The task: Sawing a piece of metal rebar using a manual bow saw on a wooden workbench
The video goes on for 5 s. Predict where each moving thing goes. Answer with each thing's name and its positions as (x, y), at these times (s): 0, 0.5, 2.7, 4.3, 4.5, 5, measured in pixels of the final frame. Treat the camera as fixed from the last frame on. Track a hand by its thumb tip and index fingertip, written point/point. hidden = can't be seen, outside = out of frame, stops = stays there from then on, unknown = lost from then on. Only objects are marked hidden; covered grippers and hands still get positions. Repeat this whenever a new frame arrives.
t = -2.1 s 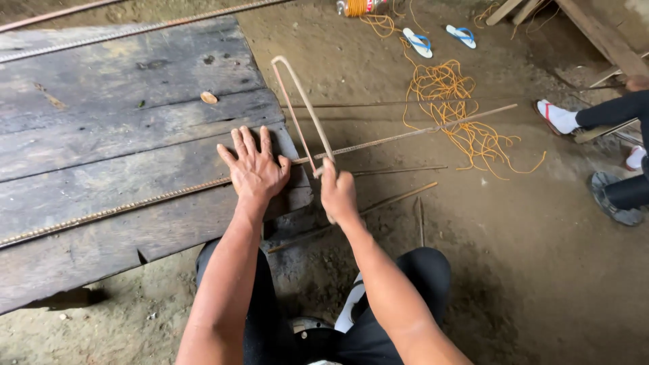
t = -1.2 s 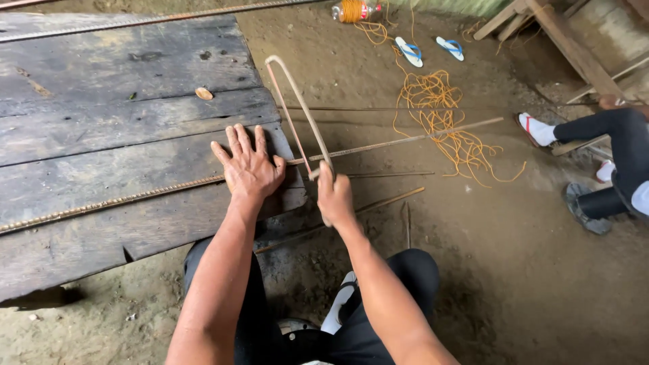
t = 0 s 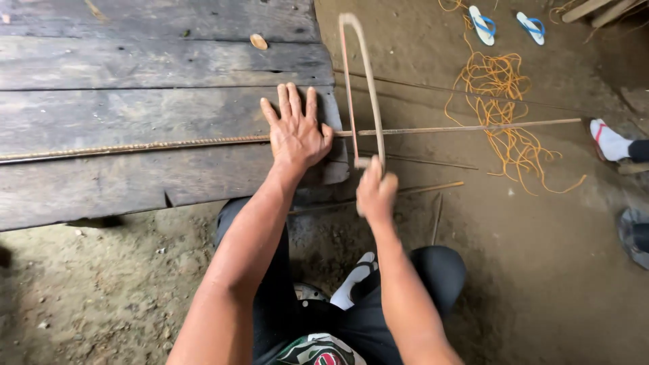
bow saw with bent rebar frame: (373, 97) (389, 182) (379, 189) (387, 172) (372, 82) (387, 168)
right hand: (375, 169)/(365, 191) (393, 252)/(392, 273) (376, 270)/(379, 281) (389, 248)/(386, 258) (372, 153)/(366, 171) (394, 243)/(391, 255)

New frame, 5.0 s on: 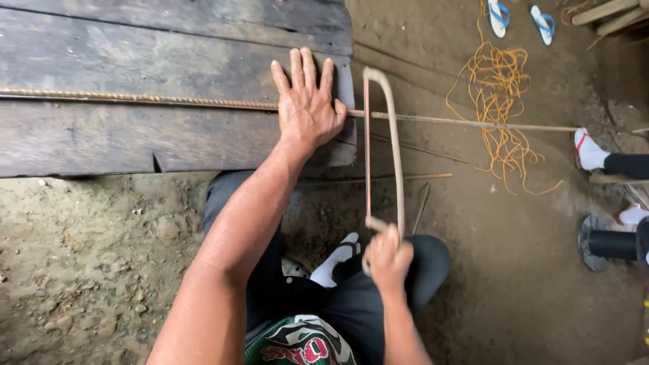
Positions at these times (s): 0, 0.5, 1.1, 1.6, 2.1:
bow saw with bent rebar frame: (396, 152) (395, 178) (396, 138) (399, 79) (405, 70)
right hand: (392, 230)/(388, 241) (385, 254)/(379, 262) (388, 224)/(383, 217) (395, 172)/(391, 157) (390, 159)/(390, 150)

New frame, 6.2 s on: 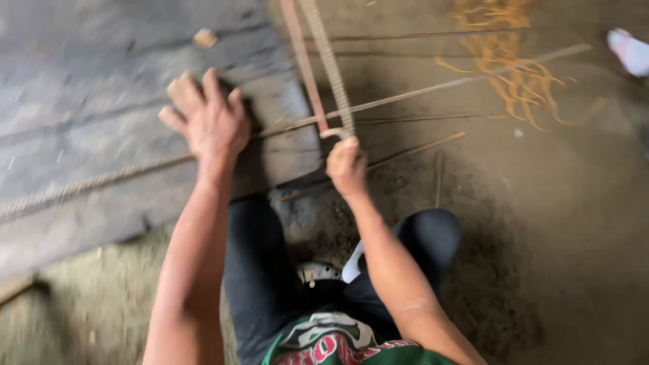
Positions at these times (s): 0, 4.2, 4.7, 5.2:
bow saw with bent rebar frame: (330, 63) (339, 61) (369, 148) (318, 50)
right hand: (347, 146)/(344, 140) (361, 139)/(354, 164) (393, 227)/(392, 233) (342, 127)/(333, 153)

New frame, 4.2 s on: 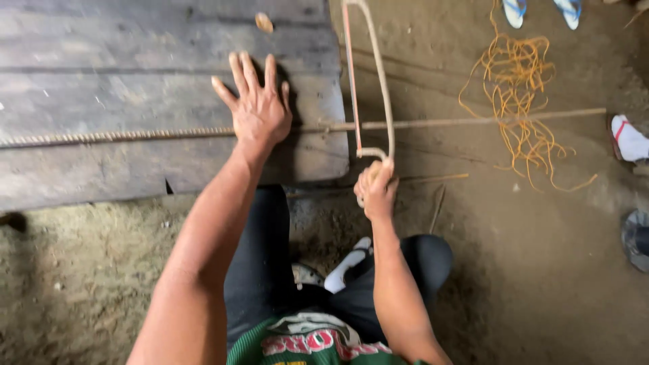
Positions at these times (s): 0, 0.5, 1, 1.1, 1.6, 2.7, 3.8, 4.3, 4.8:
bow saw with bent rebar frame: (383, 81) (386, 168) (374, 68) (382, 74) (382, 80) (366, 79) (379, 168) (376, 94) (379, 82)
left hand: (282, 81)/(266, 51) (283, 79)/(266, 48) (280, 80)/(264, 52) (282, 81)/(264, 53) (285, 82)/(264, 54) (299, 109)/(294, 81) (291, 105)/(282, 73) (286, 103)/(279, 69) (285, 102)/(279, 69)
right hand: (385, 159)/(372, 181) (391, 248)/(389, 254) (377, 145)/(360, 166) (376, 146)/(361, 159) (373, 143)/(366, 146) (368, 151)/(367, 166) (373, 244)/(375, 247) (369, 192)/(366, 177) (378, 184)/(375, 181)

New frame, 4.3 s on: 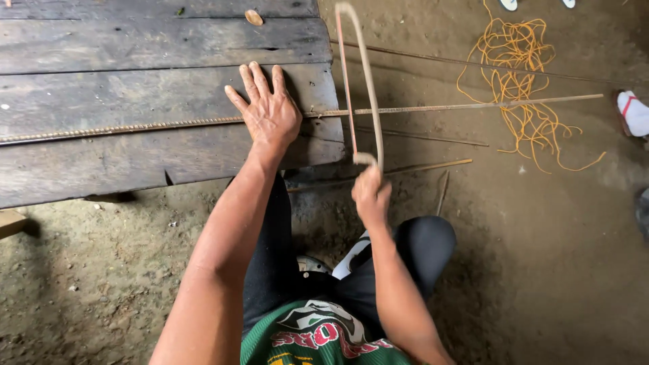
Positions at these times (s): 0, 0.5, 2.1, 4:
left hand: (282, 99)/(275, 67) (281, 99)/(274, 67) (305, 122)/(297, 108) (323, 117)/(300, 103)
right hand: (370, 183)/(365, 168) (379, 177)/(376, 174) (373, 146)/(357, 156) (372, 140)/(352, 167)

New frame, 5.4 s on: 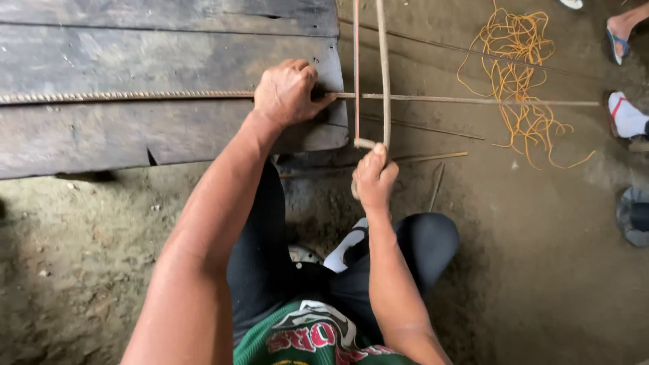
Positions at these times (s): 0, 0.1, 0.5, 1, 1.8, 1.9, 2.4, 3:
bow saw with bent rebar frame: (385, 69) (386, 108) (392, 69) (391, 133) (393, 67) (394, 71) (399, 160) (396, 158)
right hand: (379, 164)/(377, 165) (371, 191)/(372, 192) (386, 164)/(377, 187) (385, 204)/(383, 207) (384, 145)/(378, 157) (382, 143)/(374, 158) (402, 235)/(402, 261) (399, 233)/(390, 262)

